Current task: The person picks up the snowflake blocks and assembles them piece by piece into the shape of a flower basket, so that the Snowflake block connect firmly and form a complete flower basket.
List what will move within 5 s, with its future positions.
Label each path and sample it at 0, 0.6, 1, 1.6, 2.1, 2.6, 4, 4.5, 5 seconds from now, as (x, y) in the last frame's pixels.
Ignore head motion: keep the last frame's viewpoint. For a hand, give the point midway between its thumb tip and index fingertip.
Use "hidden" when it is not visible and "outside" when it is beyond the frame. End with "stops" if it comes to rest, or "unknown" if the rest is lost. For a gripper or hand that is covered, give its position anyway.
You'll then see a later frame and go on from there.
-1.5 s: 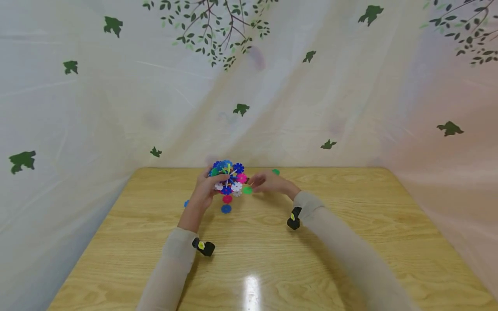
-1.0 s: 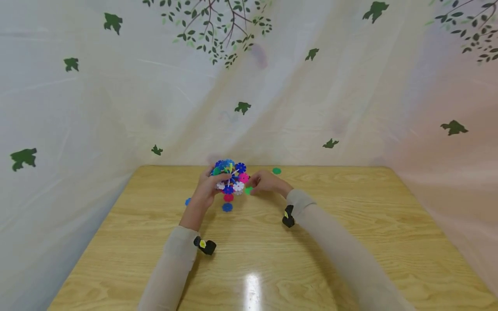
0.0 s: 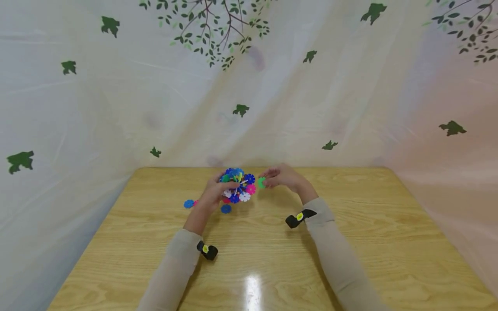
multicolored snowflake block basket: (237, 185) (243, 189) (243, 190) (243, 189) (244, 189) (245, 185) (242, 177) (264, 178) (289, 184)
light green snowflake block: (261, 183) (251, 174) (249, 175) (246, 176) (246, 177) (249, 173) (252, 168) (272, 167) (298, 173)
left hand: (235, 177) (241, 181) (242, 181) (242, 181) (242, 180) (240, 175) (239, 172) (256, 172) (275, 182)
right hand: (262, 180) (253, 171) (250, 173) (248, 174) (248, 175) (252, 171) (255, 167) (276, 169) (300, 177)

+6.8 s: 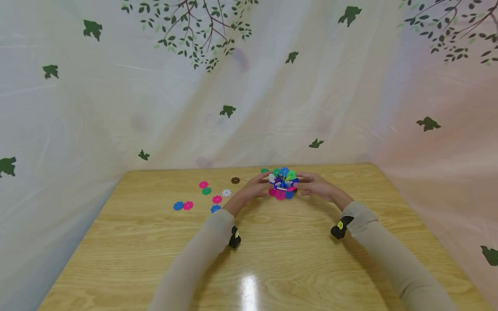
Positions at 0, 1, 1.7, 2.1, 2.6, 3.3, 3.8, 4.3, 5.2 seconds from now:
pink snowflake block: (188, 206) (188, 206) (188, 206) (188, 206) (188, 205) (188, 205) (190, 204) (201, 194) (225, 174)
blue snowflake block: (216, 208) (216, 208) (216, 208) (216, 208) (214, 208) (216, 210) (221, 211) (225, 203) (234, 172)
left hand: (274, 178) (252, 174) (202, 192) (189, 202) (188, 205) (188, 205) (190, 204) (202, 194) (224, 171)
right hand: (296, 179) (293, 167) (232, 191) (219, 202) (216, 208) (218, 211) (223, 211) (226, 201) (236, 169)

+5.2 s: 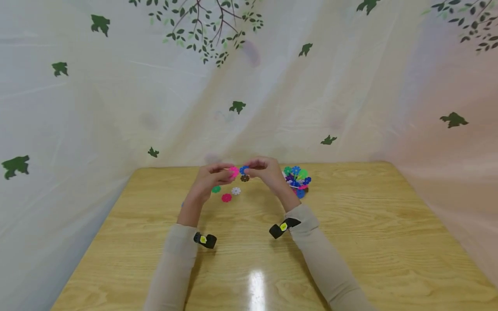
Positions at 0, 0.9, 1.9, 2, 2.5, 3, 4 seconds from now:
blue snowflake block: (244, 170) (245, 168) (237, 169) (236, 169) stops
white snowflake block: (236, 191) (236, 191) (236, 191) (236, 191) (236, 191) (239, 193) (243, 171)
right hand: (246, 167) (247, 166) (241, 176) (241, 181) (237, 189) (241, 192) (246, 168)

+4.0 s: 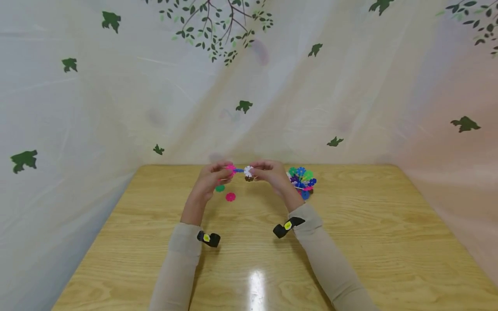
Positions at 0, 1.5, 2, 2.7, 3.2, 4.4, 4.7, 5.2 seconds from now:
pink snowflake block: (230, 169) (231, 166) (233, 168) (213, 168) (211, 167) hidden hidden hidden
white snowflake block: (248, 171) (247, 168) (247, 170) (230, 166) stops
pink snowflake block: (230, 197) (230, 197) (230, 197) (230, 197) (230, 197) (238, 204) (239, 203) (242, 179)
right hand: (251, 168) (250, 164) (249, 165) (241, 176) (234, 196) (240, 204) (241, 200) (243, 178)

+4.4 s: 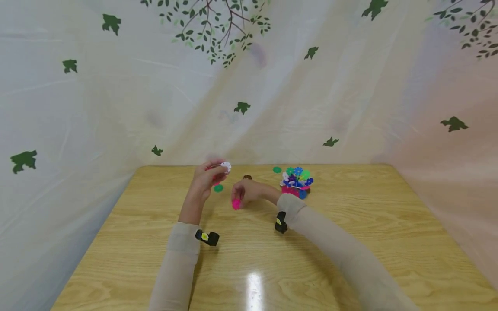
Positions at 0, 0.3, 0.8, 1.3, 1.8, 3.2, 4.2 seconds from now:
blue snowflake block: hidden hidden hidden hidden hidden (232, 178) (222, 176)
white snowflake block: (226, 167) (227, 167) (228, 166) (232, 167) (233, 166) (237, 173) (220, 164)
pink snowflake block: (237, 204) (238, 203) (241, 179) (241, 167) (241, 167) (243, 166) (230, 162)
left hand: (227, 165) (228, 165) (230, 163) (233, 164) (235, 164) (238, 166) (231, 162)
right hand: (238, 204) (240, 200) (241, 178) (243, 166) (242, 167) (243, 167) (247, 175)

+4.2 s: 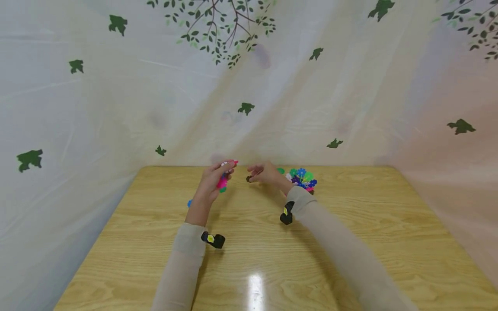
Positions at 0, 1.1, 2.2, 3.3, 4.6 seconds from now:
brown snowflake block: (249, 179) (251, 181) (252, 168) (248, 166) (249, 165)
right hand: (250, 175) (252, 183) (254, 165) (250, 163) (250, 162)

